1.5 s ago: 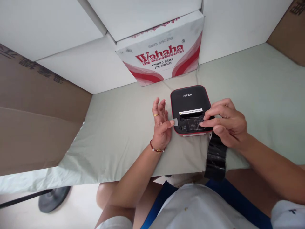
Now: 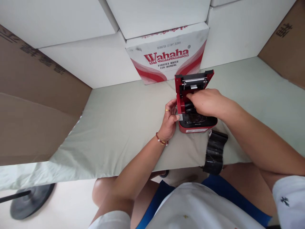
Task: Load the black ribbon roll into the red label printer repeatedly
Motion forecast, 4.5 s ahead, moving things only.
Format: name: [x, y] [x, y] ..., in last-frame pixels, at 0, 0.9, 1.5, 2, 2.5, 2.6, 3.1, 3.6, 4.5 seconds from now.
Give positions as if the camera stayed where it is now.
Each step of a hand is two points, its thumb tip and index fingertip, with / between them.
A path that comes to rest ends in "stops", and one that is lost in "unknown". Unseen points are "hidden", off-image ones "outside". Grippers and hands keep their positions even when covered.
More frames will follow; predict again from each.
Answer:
black ribbon roll: [192, 107] [210, 121] [230, 135] stops
black ribbon roll: [218, 136] [218, 136] [222, 140] [193, 104] [192, 106] [191, 105] [195, 111] [197, 120] [197, 120]
left hand: [180, 116]/[176, 101] [179, 114]/[176, 101] [179, 114]/[176, 101] [179, 114]/[177, 101] [190, 134]/[193, 121] [190, 132]/[193, 122] [190, 129]/[193, 121] [172, 117]/[176, 103] [180, 116]/[167, 95]

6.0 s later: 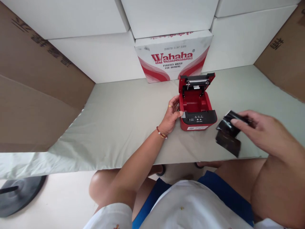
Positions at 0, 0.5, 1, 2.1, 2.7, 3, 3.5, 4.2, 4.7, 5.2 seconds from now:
black ribbon roll: [231, 121] [232, 120] [218, 111] [195, 103] [193, 106] [192, 105] [192, 104] [192, 103] [194, 105] [195, 104]
black ribbon roll: [237, 120] [215, 132] stops
left hand: [183, 113]/[179, 96] [183, 112]/[179, 97] [183, 112]/[180, 97] [183, 112]/[179, 98] [182, 112]/[179, 98] [182, 112]/[179, 98] [182, 112]/[179, 98] [182, 112]/[179, 98] [190, 126]/[192, 114] [192, 128]/[201, 123]
right hand: [228, 120]/[232, 121] [229, 119]/[227, 116] [214, 116]/[210, 108] [206, 113]/[197, 112] [196, 97]/[190, 100] [196, 98]/[191, 102] unknown

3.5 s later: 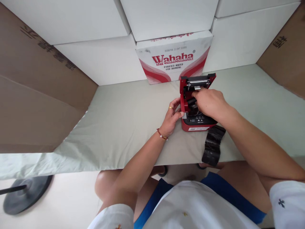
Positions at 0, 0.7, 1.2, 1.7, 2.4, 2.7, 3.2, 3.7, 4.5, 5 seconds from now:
black ribbon roll: [193, 105] [193, 104] [195, 106] [196, 105] [201, 116] [201, 116] [201, 116] [201, 116] [235, 101] [233, 134]
left hand: [184, 113]/[181, 99] [184, 113]/[181, 99] [191, 127]/[193, 115] [194, 129]/[202, 124] [194, 129]/[204, 125] [194, 129]/[204, 122] [182, 113]/[174, 94] [184, 115]/[179, 97] [184, 114]/[181, 98] [183, 113]/[180, 99]

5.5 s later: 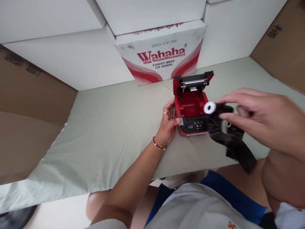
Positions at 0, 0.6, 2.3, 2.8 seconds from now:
red label printer with black lid: [193, 109] [194, 110] [198, 110] [198, 114]
black ribbon roll: [206, 121] [189, 107] [195, 120] [195, 120]
left hand: [180, 119]/[175, 101] [181, 119]/[175, 102] [175, 114]/[181, 111] [179, 122]/[168, 106]

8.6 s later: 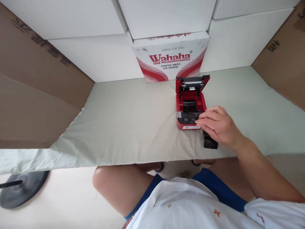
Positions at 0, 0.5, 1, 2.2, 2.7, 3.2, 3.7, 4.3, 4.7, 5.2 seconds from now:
black ribbon roll: [190, 106] [190, 106] [190, 106] [190, 106] [190, 106] [190, 106] [190, 106] [188, 107] [217, 100] [225, 126]
right hand: [199, 123]/[195, 123] [203, 125]/[196, 121] [221, 83]/[215, 80] [207, 103]/[195, 108] [205, 110]/[195, 110] [211, 119]/[200, 122] [201, 124]/[197, 126] [191, 106]/[189, 105] [211, 104]/[214, 97] [215, 116]/[213, 111]

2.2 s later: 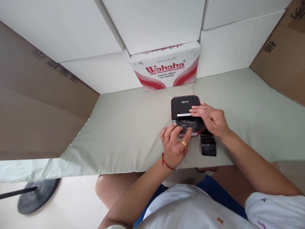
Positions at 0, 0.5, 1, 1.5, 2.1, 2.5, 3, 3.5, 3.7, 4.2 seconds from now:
black ribbon roll: [188, 125] [188, 125] [188, 125] [188, 125] [185, 113] [208, 107] [224, 131] [212, 129] stops
black ribbon roll: [208, 139] [208, 139] [208, 139] [208, 139] [208, 139] [208, 139] [208, 139] [219, 123] [190, 111] [184, 111]
left hand: [184, 135]/[192, 129] [175, 123]/[168, 108] [174, 123]/[166, 100] [175, 123]/[165, 100] [174, 122]/[171, 103] [174, 121]/[171, 103] stops
right hand: [200, 110]/[189, 116] [198, 117]/[189, 117] [203, 127]/[194, 130] [194, 132]/[192, 134] [188, 112]/[185, 111] [202, 112]/[207, 104] [213, 121]/[211, 116] [221, 127]/[214, 115] [192, 113]/[189, 107] [185, 110]/[181, 104]

